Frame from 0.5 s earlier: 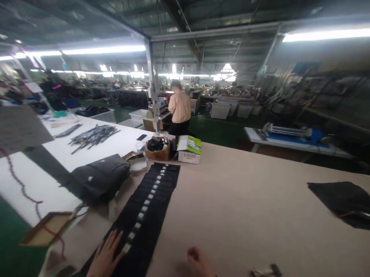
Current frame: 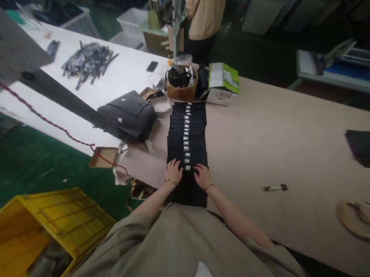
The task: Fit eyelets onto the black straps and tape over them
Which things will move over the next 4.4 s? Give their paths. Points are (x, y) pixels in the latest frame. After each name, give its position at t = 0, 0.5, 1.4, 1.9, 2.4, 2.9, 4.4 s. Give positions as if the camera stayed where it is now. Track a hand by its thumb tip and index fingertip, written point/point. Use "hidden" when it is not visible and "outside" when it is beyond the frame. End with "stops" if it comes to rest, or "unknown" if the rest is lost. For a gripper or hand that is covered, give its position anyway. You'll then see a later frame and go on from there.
bunch of black fabric panels with white labels: (187, 152) (188, 147) (189, 136) (189, 133) (189, 127) (189, 128) (192, 127)
left hand: (183, 169)/(181, 161) (182, 163)/(182, 158) (181, 148)/(181, 144) (181, 140)/(180, 136) (181, 134)/(182, 129) (182, 131)/(182, 127) (185, 124)/(188, 122)
right hand: (195, 173)/(193, 168) (190, 164)/(191, 158) (191, 148)/(190, 144) (192, 139)/(191, 136) (193, 134)/(191, 129) (188, 131)/(188, 126) (194, 119)/(196, 119)

